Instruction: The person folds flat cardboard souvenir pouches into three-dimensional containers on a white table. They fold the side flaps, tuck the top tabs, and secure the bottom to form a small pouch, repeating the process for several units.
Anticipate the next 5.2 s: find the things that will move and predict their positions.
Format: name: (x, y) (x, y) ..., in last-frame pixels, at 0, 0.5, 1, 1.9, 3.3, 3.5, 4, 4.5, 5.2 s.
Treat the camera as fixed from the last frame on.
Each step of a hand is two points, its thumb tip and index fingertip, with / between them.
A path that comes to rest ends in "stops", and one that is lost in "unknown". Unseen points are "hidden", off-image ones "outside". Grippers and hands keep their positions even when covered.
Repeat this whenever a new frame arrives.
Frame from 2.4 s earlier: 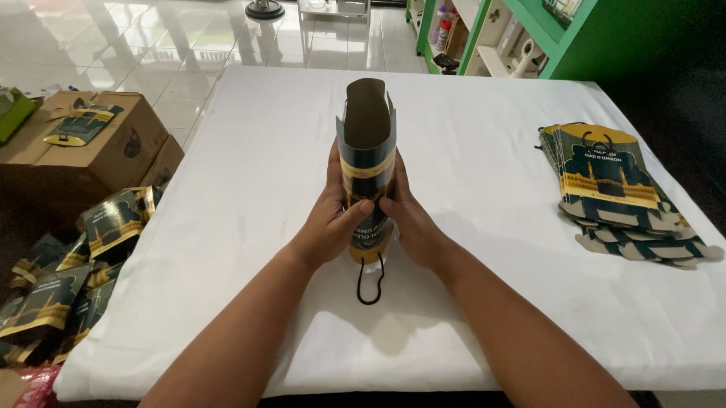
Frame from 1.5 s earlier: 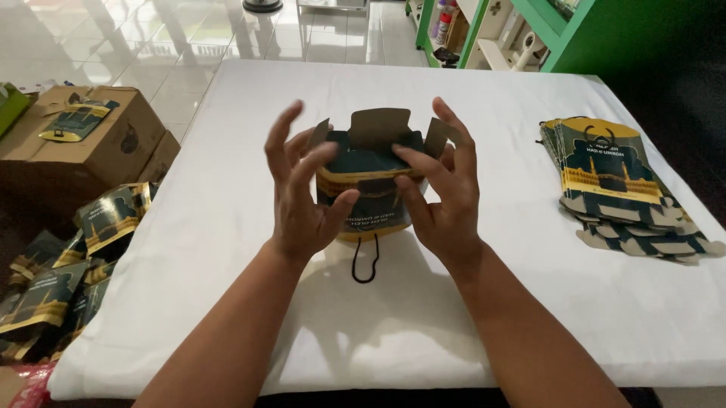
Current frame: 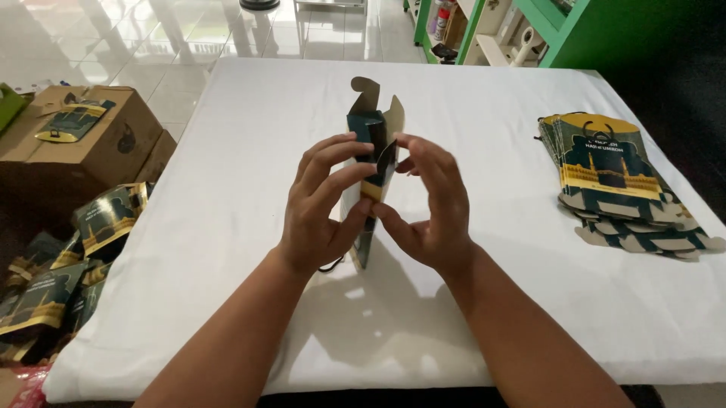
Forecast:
green and gold cardboard souvenir pouch: (370, 181) (370, 183) (370, 185) (378, 170) (377, 183) (377, 182) (367, 168) (374, 164) (388, 174)
left hand: (372, 200)/(377, 166) (358, 199)/(352, 158) (357, 201)/(358, 179) (351, 173)/(333, 124) (392, 216)/(386, 189) (394, 212)/(388, 184) (380, 192)/(356, 163) (370, 185)/(351, 158) (379, 194)/(369, 168)
right hand: (376, 204)/(411, 144) (374, 200)/(377, 173) (379, 194)/(364, 185) (416, 159)/(417, 147) (396, 192)/(370, 182) (394, 190)/(391, 176) (412, 238)/(378, 157) (396, 234)/(380, 164) (391, 171)/(397, 171)

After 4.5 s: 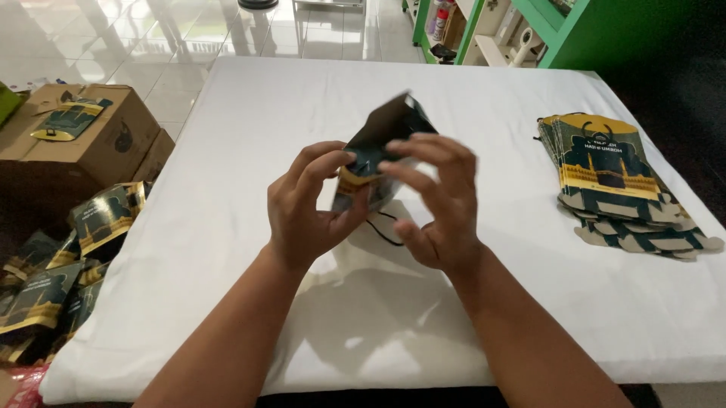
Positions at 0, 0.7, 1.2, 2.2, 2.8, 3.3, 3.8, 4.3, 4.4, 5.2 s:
green and gold cardboard souvenir pouch: (374, 164) (388, 174) (387, 175) (387, 174) (367, 175) (370, 170) (356, 171) (366, 152) (367, 150) (384, 173)
left hand: (370, 185)/(351, 158) (378, 194)/(369, 168) (375, 196)/(365, 169) (374, 198)/(367, 170) (339, 166)/(350, 150) (377, 188)/(375, 171) (363, 184)/(357, 177) (342, 169)/(333, 142) (344, 166)/(335, 141) (393, 220)/(374, 159)
right hand: (397, 234)/(380, 164) (391, 171)/(397, 171) (392, 170)/(401, 173) (392, 179)/(402, 192) (399, 188)/(378, 171) (391, 173)/(386, 173) (375, 197)/(374, 155) (395, 172)/(404, 134) (399, 169)/(406, 131) (407, 178)/(410, 124)

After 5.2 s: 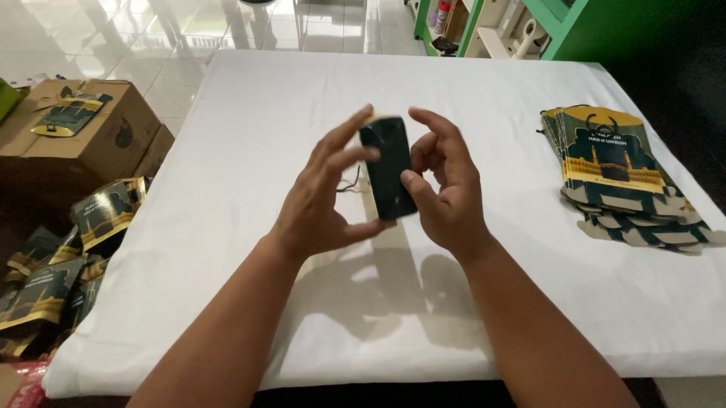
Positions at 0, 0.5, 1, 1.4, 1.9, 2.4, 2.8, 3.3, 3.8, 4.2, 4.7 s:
green and gold cardboard souvenir pouch: (386, 167) (367, 157) (379, 169) (386, 174) (388, 176) (365, 152) (367, 155) (372, 155) (370, 156) (365, 137) (407, 115)
left hand: (395, 215)/(376, 153) (376, 206)/(352, 149) (383, 212)/(366, 179) (389, 212)/(371, 183) (390, 216)/(378, 187) (381, 192)/(349, 148) (350, 174)/(339, 130) (345, 170)/(340, 147) (346, 168)/(340, 137) (348, 165)/(331, 120) (367, 178)/(352, 147)
right hand: (409, 172)/(412, 117) (388, 178)/(389, 130) (389, 183)/(379, 149) (403, 163)/(410, 154) (410, 164)/(408, 154) (367, 195)/(400, 126) (395, 172)/(405, 126) (400, 175)/(401, 154) (401, 176)/(400, 154) (394, 168)/(409, 125) (424, 128)/(427, 115)

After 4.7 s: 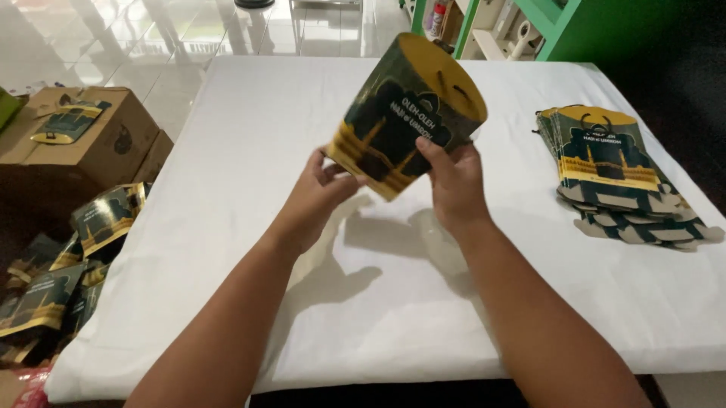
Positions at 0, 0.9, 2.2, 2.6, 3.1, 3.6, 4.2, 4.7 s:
green and gold cardboard souvenir pouch: (403, 117) (368, 169) (373, 168) (383, 177) (379, 178) (375, 181) (369, 178) (365, 184)
left hand: (364, 180)/(349, 149) (368, 203)/(345, 117) (378, 204)/(342, 112) (387, 213)/(354, 115) (368, 180)/(355, 136) (350, 170)/(344, 152) (338, 160)/(313, 131) (383, 206)/(371, 138)
right hand: (419, 130)/(422, 116) (392, 192)/(397, 156) (531, 116)/(518, 118) (453, 168)/(423, 119) (403, 160)/(397, 127) (404, 166)/(410, 141) (393, 169)/(407, 133) (361, 227)/(381, 145)

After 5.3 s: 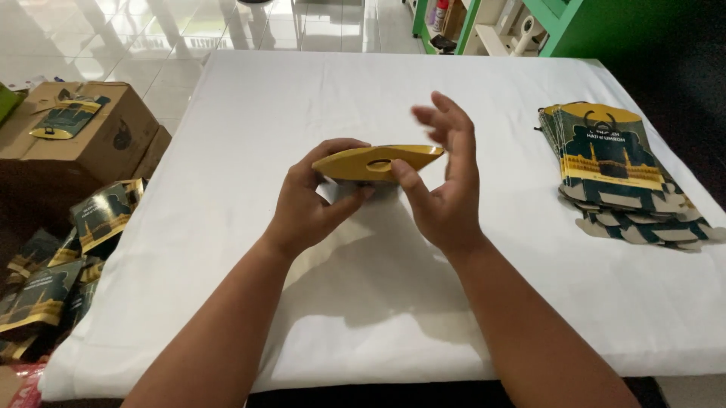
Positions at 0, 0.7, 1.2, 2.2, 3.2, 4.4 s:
green and gold cardboard souvenir pouch: (374, 170) (375, 176) (367, 178) (362, 179) (376, 174) (372, 145)
left hand: (372, 193)/(366, 147) (369, 177)/(365, 156) (334, 157)/(353, 159) (379, 191)/(372, 162) (381, 191)/(372, 155) (352, 165)/(327, 130)
right hand: (396, 164)/(431, 104) (382, 163)/(390, 156) (397, 150)/(372, 153) (377, 171)/(381, 175) (425, 182)/(434, 175) (382, 157)/(389, 146)

